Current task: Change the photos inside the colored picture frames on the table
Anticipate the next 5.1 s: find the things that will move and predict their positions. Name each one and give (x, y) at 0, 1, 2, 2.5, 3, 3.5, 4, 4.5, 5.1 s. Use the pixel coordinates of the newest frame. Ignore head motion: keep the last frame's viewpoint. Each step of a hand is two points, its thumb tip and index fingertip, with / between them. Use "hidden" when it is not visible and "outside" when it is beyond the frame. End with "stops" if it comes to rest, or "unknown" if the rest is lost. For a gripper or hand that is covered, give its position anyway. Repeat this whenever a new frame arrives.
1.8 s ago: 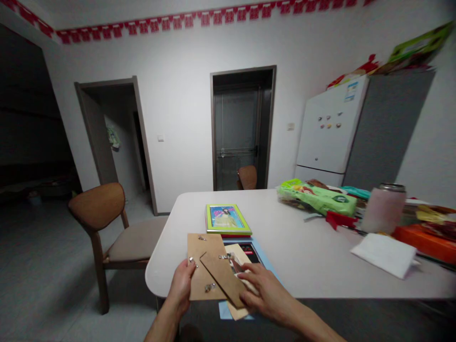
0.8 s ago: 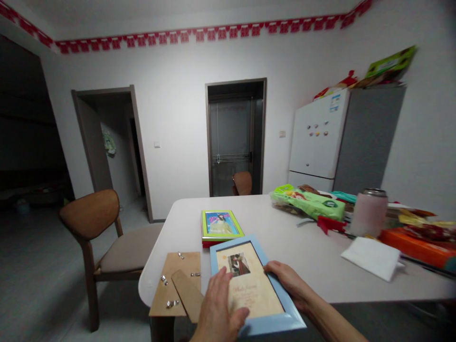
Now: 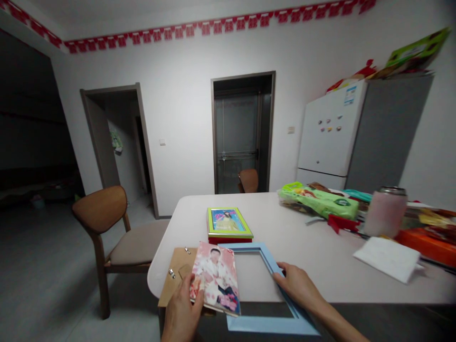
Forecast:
light blue picture frame: (258, 283) (253, 284) (253, 284) (253, 284) (253, 284) (249, 281) stops
brown backing board of the blue frame: (180, 275) (180, 275) (180, 275) (188, 277) (211, 275) (249, 279) (247, 277) stops
pink couple photo with cream reverse: (216, 277) (217, 254) (253, 280) (254, 279) (256, 277) hidden hidden hidden hidden
left hand: (199, 289)/(196, 275) (209, 259)/(213, 251) (261, 341)/(246, 295) (176, 314)/(174, 279) (201, 309)/(202, 278) (247, 317)/(246, 299) (253, 333)/(248, 300) (252, 333)/(243, 290) (251, 334)/(245, 296)
right hand: (277, 271)/(272, 265) (243, 267)/(236, 266) (262, 264)/(261, 265) (217, 281)/(215, 268) (232, 307)/(221, 278) (275, 307)/(262, 286) (266, 269)/(262, 273) (261, 296)/(252, 285) (250, 291)/(237, 282)

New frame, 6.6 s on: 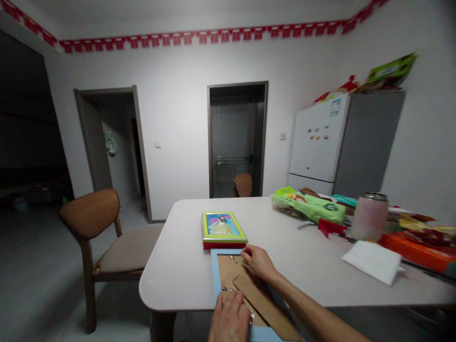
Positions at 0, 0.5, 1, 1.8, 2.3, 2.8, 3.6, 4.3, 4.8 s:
light blue picture frame: (244, 293) (242, 291) (247, 286) (300, 261) (296, 259) (301, 261) stops
lime green picture frame: (223, 226) (223, 226) (223, 226) (223, 226) (223, 226) (220, 228) (248, 279) (240, 287) (239, 285)
brown backing board of the green frame: hidden hidden hidden hidden hidden hidden (252, 274) (240, 284) (238, 283)
left hand: outside/(251, 313) outside/(248, 302) (272, 322)/(272, 304) (291, 292)/(285, 269) (289, 291)/(282, 273) unknown
right hand: (242, 251)/(240, 255) (233, 256)/(233, 257) (261, 252)/(258, 255) (317, 256)/(309, 258) (309, 251)/(305, 251) (225, 245)/(225, 239) (275, 266)/(259, 263) (265, 286)/(262, 283) (254, 272)/(252, 277)

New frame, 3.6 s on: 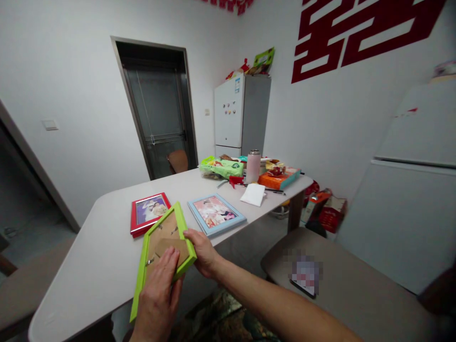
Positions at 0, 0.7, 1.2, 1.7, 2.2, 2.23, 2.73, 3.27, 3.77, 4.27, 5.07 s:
brown backing board of the green frame: (164, 249) (159, 262) (158, 261) (155, 264) (159, 261) (158, 261) (155, 263) (147, 261) (89, 291) (93, 294) (31, 324)
photo of woman in yellow dress with cream reverse: hidden hidden hidden hidden hidden hidden hidden hidden (164, 259) (171, 255) (112, 271)
left hand: (178, 276)/(179, 253) (190, 284)/(192, 265) (162, 314)/(156, 277) (162, 313)/(157, 278) (163, 313)/(156, 276) (163, 313)/(156, 275) (162, 312)/(158, 275) (155, 288)/(146, 265) (83, 298)/(83, 288) (79, 313)/(76, 294) (94, 281)/(94, 260)
right hand: (183, 232)/(173, 234) (187, 249)/(186, 247) (178, 242)/(178, 246) (142, 267)/(143, 267) (153, 240)/(157, 239) (153, 240)/(157, 240) (160, 249)/(160, 240) (167, 254)/(164, 252) (162, 245)/(162, 238) (186, 239)/(186, 226) (183, 234)/(184, 220)

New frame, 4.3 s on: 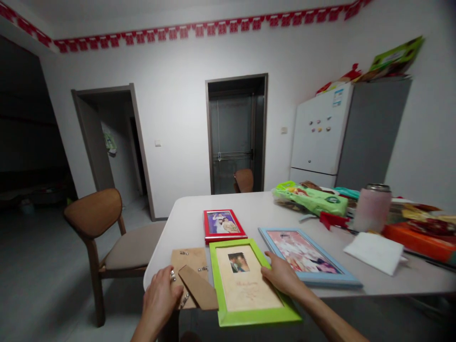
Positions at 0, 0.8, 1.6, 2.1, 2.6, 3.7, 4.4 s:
photo of woman in yellow dress with cream reverse: (247, 276) (209, 265) (213, 277) (203, 253) hidden (248, 275) (250, 278)
left hand: (176, 285)/(174, 269) (196, 267)/(196, 249) (203, 306)/(204, 281) (201, 264)/(205, 255) (230, 292)/(224, 269) (255, 333)/(242, 293) (174, 304)/(176, 279)
right hand: (267, 268)/(264, 252) (266, 261)/(264, 245) (239, 268)/(237, 257) (220, 250)/(216, 252) unknown

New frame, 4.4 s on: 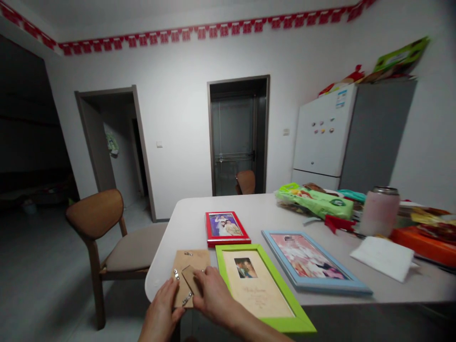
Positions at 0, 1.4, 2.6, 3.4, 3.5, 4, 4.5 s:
brown backing board of the green frame: (191, 276) (253, 281) (250, 285) (240, 281) (238, 281) (242, 287) (243, 289)
left hand: (176, 308)/(178, 282) (258, 338)/(244, 291) (255, 341)/(246, 309) outside/(245, 307) outside/(244, 309) outside/(241, 301) outside/(241, 302)
right hand: (198, 298)/(195, 274) (268, 270)/(263, 272) (264, 315)/(257, 319) (234, 288)/(231, 296) (232, 287)/(230, 294) (234, 268)/(231, 271) (234, 250)/(237, 254)

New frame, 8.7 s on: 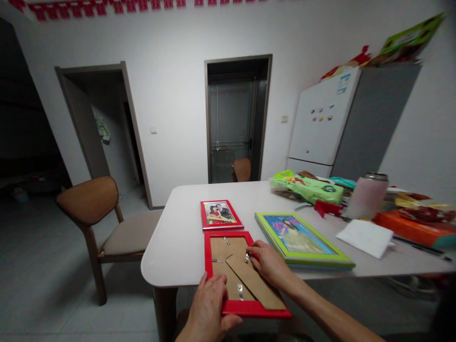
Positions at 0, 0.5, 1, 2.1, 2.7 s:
brown backing board of the red frame: (239, 269) (233, 263) (234, 263) (235, 261) (180, 257)
left hand: (239, 325)/(230, 278) (236, 317)/(229, 276) (236, 320)/(227, 274) (236, 312)/(228, 275) (169, 262)/(168, 249)
right hand: (252, 256)/(246, 255) (237, 285)/(233, 287) (215, 253)/(216, 259) (243, 264)/(237, 256) (235, 252)/(232, 244)

